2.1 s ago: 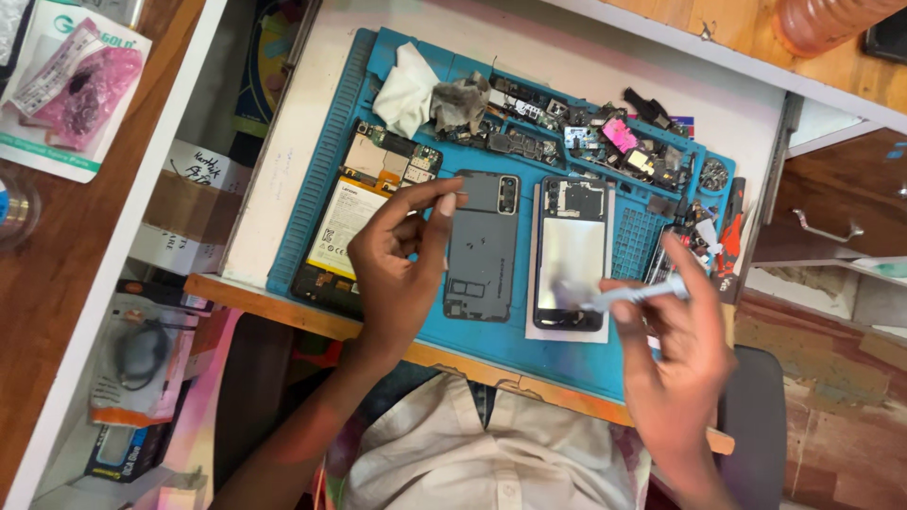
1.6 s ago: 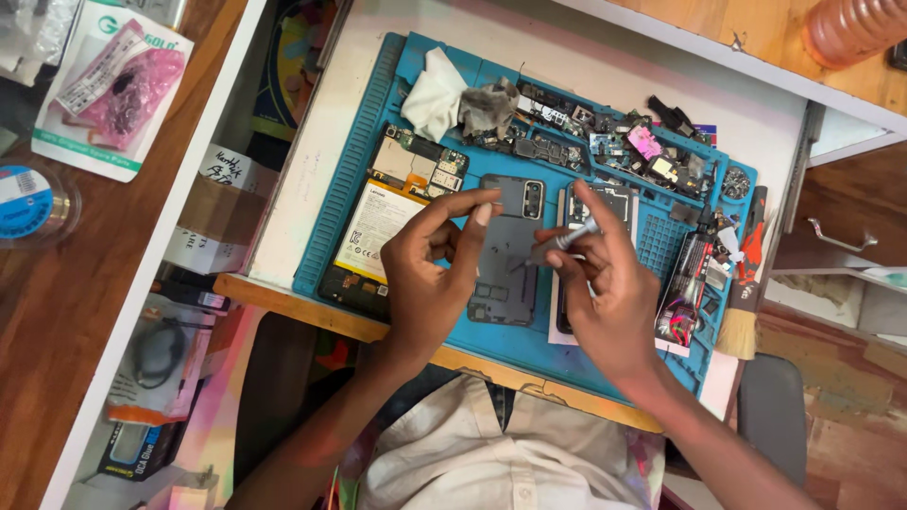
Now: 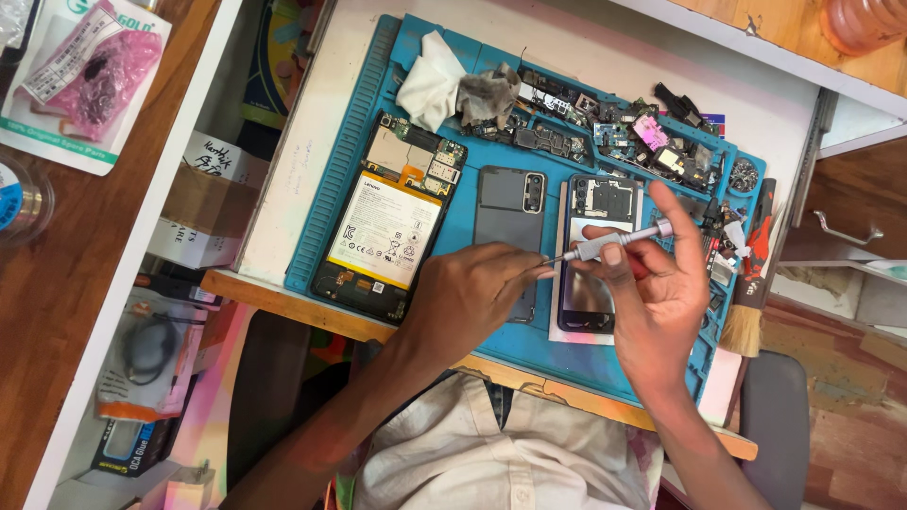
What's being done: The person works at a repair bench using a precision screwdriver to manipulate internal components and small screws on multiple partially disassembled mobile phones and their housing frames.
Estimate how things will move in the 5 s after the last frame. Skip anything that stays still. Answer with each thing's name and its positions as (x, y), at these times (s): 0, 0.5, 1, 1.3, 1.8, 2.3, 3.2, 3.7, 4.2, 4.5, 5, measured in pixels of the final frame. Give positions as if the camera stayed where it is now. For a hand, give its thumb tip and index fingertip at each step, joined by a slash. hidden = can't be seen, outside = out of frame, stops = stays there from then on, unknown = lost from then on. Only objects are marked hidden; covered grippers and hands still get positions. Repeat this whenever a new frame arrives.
silver precision screwdriver: (612, 244) (628, 246) (707, 323) (699, 319) (696, 317) (692, 326) (667, 328) (665, 326) (658, 328) (656, 329) (663, 334)
left hand: (536, 277)/(538, 262) (542, 279)/(534, 264) (542, 307)/(554, 291) (547, 306)/(558, 291) (547, 303)/(558, 290) (550, 305)/(558, 293) (537, 319)/(547, 313) stops
right hand: (609, 246)/(656, 185) (624, 251)/(675, 188) (706, 323)/(775, 279) (696, 321)/(754, 273) (690, 320)/(749, 272) (691, 330)/(745, 289) (662, 337)/(697, 300) (672, 341)/(692, 300) (672, 335)/(687, 297) (666, 338)/(673, 305) (656, 331)/(685, 293)

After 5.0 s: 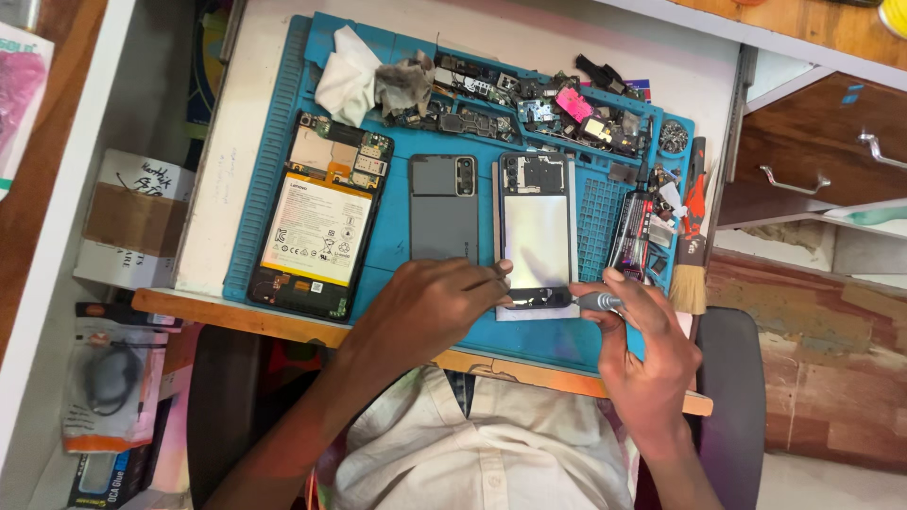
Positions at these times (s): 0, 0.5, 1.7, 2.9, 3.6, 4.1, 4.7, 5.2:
silver precision screwdriver: (601, 302) (588, 274) (615, 292) (600, 299) (568, 302) (569, 309) (579, 303) (594, 296)
right hand: (598, 300)/(613, 259) (565, 281)/(646, 230) (594, 300)/(669, 247) (586, 311)/(632, 259) (571, 317)/(573, 273) (579, 320)/(579, 282) (596, 310)/(588, 280) (590, 298)/(636, 256)

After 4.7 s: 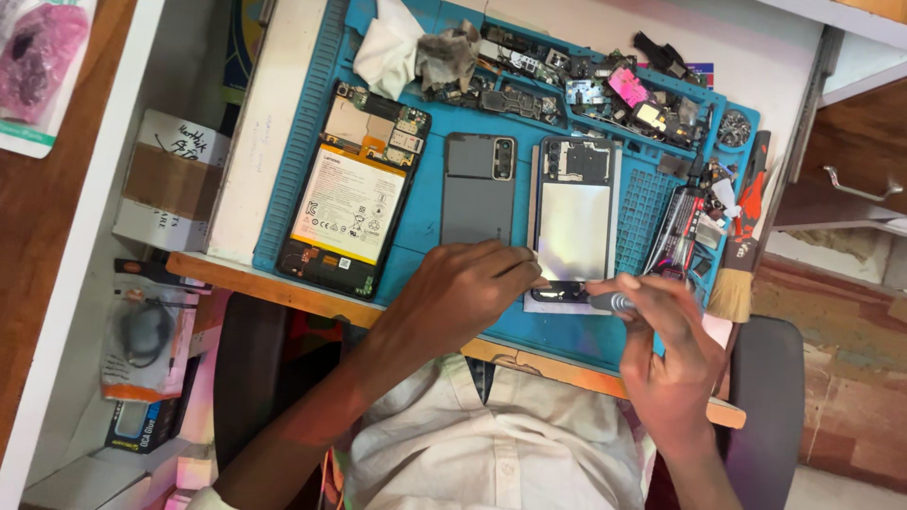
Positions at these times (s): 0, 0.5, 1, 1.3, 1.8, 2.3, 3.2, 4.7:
silver precision screwdriver: (612, 302) (630, 296) (621, 281) (619, 279) (618, 274) (627, 281) (630, 281) (600, 303)
right hand: (629, 310)/(625, 278) (624, 297)/(681, 256) (605, 287)/(683, 243) (604, 286)/(681, 238) (602, 281)/(676, 232) (610, 286)/(689, 245) (617, 289)/(677, 235) (602, 309)/(627, 268)

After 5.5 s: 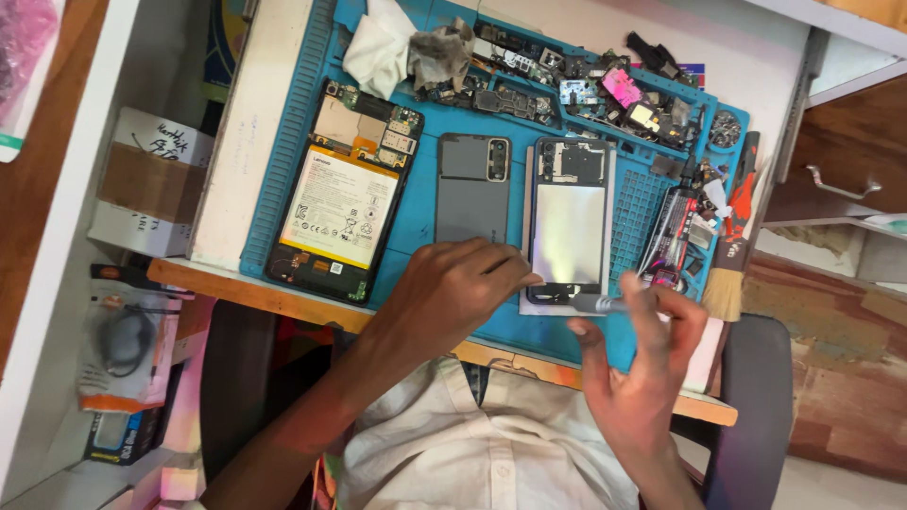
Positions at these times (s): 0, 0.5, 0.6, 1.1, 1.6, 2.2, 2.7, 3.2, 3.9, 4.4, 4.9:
silver precision screwdriver: (598, 303) (586, 304) (583, 314) (583, 304) (628, 277) (613, 273) (625, 282) (613, 284) (598, 295) (565, 305) (564, 311)
left hand: (526, 288)/(522, 276) (524, 290)/(520, 278) (522, 292)/(518, 278) (525, 296)/(525, 286) (531, 285)/(532, 272) (534, 283)/(532, 271) (521, 271)/(515, 260) (524, 265)/(508, 253) (523, 279)/(513, 269) (517, 296)/(523, 282) (519, 281)/(513, 265)
right hand: (584, 318)/(625, 281) (595, 322)/(590, 296) (592, 325)/(576, 299) (586, 307)/(591, 276) (609, 285)/(692, 238) (589, 282)/(675, 229) (605, 291)/(680, 236) (592, 299)/(655, 239) (581, 306)/(622, 255) (577, 323)/(580, 286) (579, 323)/(572, 290)

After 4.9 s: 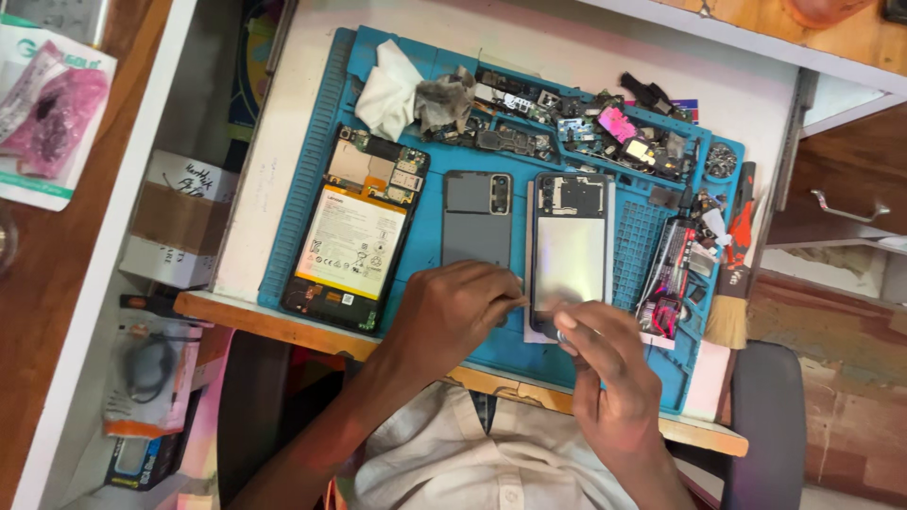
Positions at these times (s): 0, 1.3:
silver precision screwdriver: (563, 334) (612, 301)
right hand: (579, 346)/(568, 314) (592, 313)/(656, 259)

